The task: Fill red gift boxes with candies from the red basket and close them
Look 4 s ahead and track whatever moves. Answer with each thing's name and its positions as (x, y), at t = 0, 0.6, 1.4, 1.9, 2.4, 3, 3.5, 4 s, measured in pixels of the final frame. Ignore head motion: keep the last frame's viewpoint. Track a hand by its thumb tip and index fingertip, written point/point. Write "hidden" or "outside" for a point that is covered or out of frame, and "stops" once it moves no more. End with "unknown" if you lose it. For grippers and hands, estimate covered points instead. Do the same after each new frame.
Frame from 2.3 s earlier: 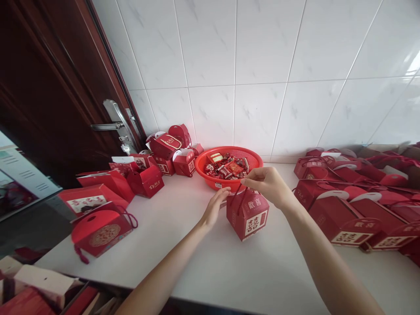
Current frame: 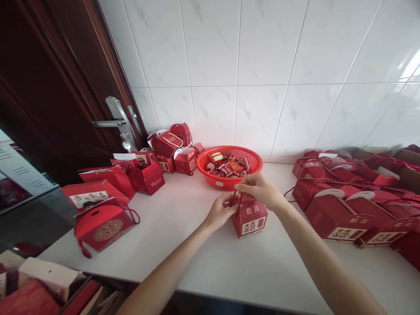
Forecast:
red gift box with cream double-happiness label: (249, 217) (249, 217) (244, 213) (256, 204) (265, 203) (397, 187) outside outside
left hand: (245, 204)/(243, 200) (245, 204)/(242, 202) (234, 192)/(234, 187) (239, 200)/(236, 188) (255, 224)/(245, 189) (254, 226)/(251, 200) (252, 222)/(249, 200) (251, 221)/(249, 201)
right hand: (234, 187)/(244, 193) (234, 190)/(241, 196) (239, 182)/(247, 187) (251, 179)/(258, 181) (266, 176)/(273, 175) (413, 130)/outside outside outside

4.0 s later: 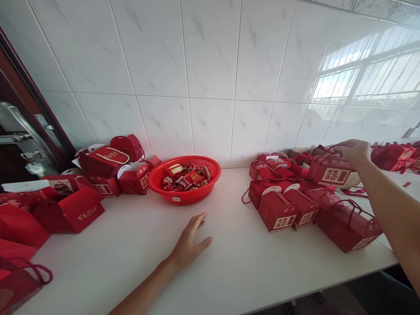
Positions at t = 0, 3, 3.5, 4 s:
red gift box with round gold emblem: (14, 287) (5, 291) hidden hidden
left hand: (210, 236)/(208, 214) outside unknown
right hand: (331, 148)/(336, 148) (210, 252)/(213, 257) (207, 251)/(210, 253) (204, 247)/(209, 252)

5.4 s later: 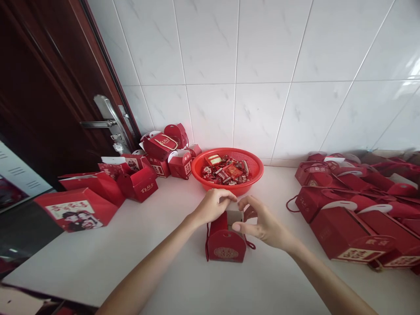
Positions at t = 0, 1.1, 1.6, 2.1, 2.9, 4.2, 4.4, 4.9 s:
red gift box with round gold emblem: (227, 238) (231, 223) (230, 226) (229, 220) stops
handful of red wrapped candies: hidden hidden hidden hidden hidden (227, 179) (227, 179) (226, 165)
left hand: (232, 199)/(238, 203) (224, 213)/(231, 193) (227, 248)/(229, 193) (230, 237)/(226, 191) (223, 189)/(225, 173) (223, 187)/(232, 178) (224, 187)/(232, 181) (228, 175)/(234, 165)
right hand: (231, 225)/(240, 215) (244, 217)/(241, 208) (235, 244)/(235, 208) (236, 235)/(238, 203) (259, 201)/(254, 199) (253, 210)/(248, 209) stops

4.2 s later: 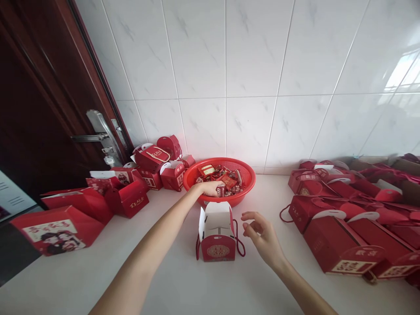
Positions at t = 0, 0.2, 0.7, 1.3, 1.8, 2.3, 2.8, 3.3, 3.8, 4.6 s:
handful of red wrapped candies: (220, 190) (221, 190) (219, 177) (218, 173) (244, 175) (244, 174) (239, 174) (233, 175) stops
left hand: (216, 199)/(226, 189) (217, 199)/(226, 192) (221, 186)/(227, 175) (221, 183)/(227, 168) (229, 182)/(225, 174) (222, 179)/(225, 171) (223, 176)/(223, 165) (221, 172)/(221, 167) (214, 188)/(211, 187) (218, 200)/(215, 196)
right hand: (245, 223)/(240, 223) (244, 224)/(240, 224) (245, 222)/(242, 222) (236, 178)/(237, 178) (246, 166)/(247, 172) (248, 163)/(245, 169) (235, 169)/(233, 171) (231, 169)/(230, 170) (235, 168)/(235, 169) (235, 168)/(236, 170)

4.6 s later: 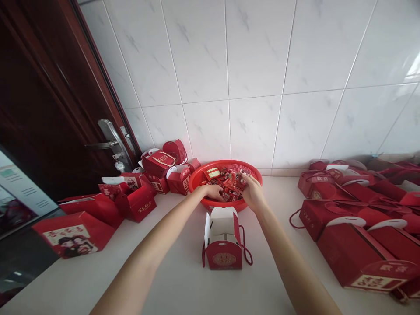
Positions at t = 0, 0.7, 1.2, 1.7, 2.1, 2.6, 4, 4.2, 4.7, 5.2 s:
left hand: (224, 203)/(221, 200) (232, 199)/(231, 196) (231, 178)/(230, 176) (229, 168)/(228, 173) (227, 166)/(229, 172) (226, 170)/(227, 174) (226, 169)/(226, 174) (224, 168)/(223, 174) (233, 173)/(231, 179) (228, 176)/(231, 174)
right hand: (240, 172)/(241, 173) (240, 172)/(242, 175) (242, 172)/(242, 173) (242, 172)/(243, 173) (241, 173)/(242, 173) (245, 171)/(246, 173) (243, 172)/(249, 181) (243, 172)/(249, 181) (245, 171)/(247, 174) (241, 170)/(247, 178)

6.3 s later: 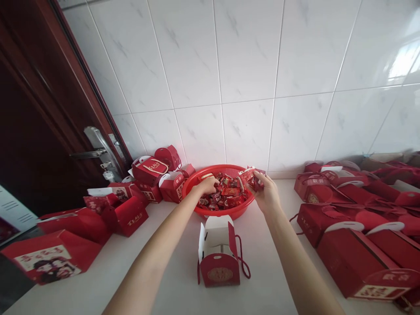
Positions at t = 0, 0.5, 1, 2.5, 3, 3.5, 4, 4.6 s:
handful of red wrapped candies: (252, 179) (253, 180) (252, 181) (234, 196) (234, 194) (232, 200) (231, 203) (234, 196)
right hand: (252, 171)/(258, 173) (252, 171)/(259, 175) (250, 173)/(258, 178) (228, 184)/(229, 186) (226, 200)/(231, 186) (230, 196)/(230, 189) (226, 202)/(228, 196) (231, 195)/(233, 189)

